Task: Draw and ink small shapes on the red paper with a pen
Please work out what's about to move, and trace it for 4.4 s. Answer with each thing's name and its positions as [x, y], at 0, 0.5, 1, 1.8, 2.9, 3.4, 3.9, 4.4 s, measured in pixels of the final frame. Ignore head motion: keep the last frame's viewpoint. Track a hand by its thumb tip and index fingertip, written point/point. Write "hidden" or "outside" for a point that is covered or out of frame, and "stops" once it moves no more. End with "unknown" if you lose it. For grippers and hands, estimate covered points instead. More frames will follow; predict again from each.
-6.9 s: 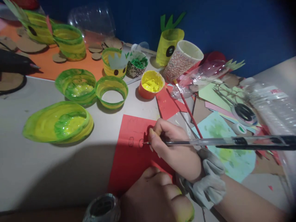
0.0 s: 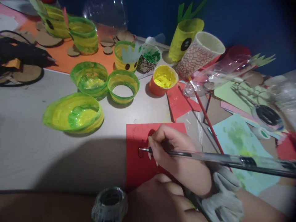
clear pen with black cap: [222, 160] [220, 159] [226, 135] [208, 145] [211, 144] [211, 140] [213, 141] [215, 144]
right hand: [150, 141]/[159, 150] [150, 144]/[160, 153] [163, 121]/[170, 135] [154, 130]/[163, 139] [153, 133]/[163, 141] [155, 132]/[164, 140] [154, 132]/[165, 141] [155, 134]/[165, 142]

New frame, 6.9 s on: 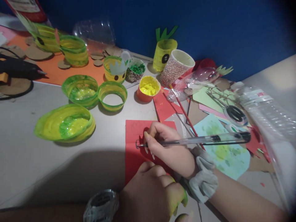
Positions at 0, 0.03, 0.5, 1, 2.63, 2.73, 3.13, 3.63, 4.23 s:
left hand: [190, 221]/[178, 198] [190, 221]/[178, 198] [191, 217]/[177, 199] [188, 215]/[176, 200] [195, 221]/[176, 195] [192, 219]/[172, 197] [189, 215]/[175, 197] unknown

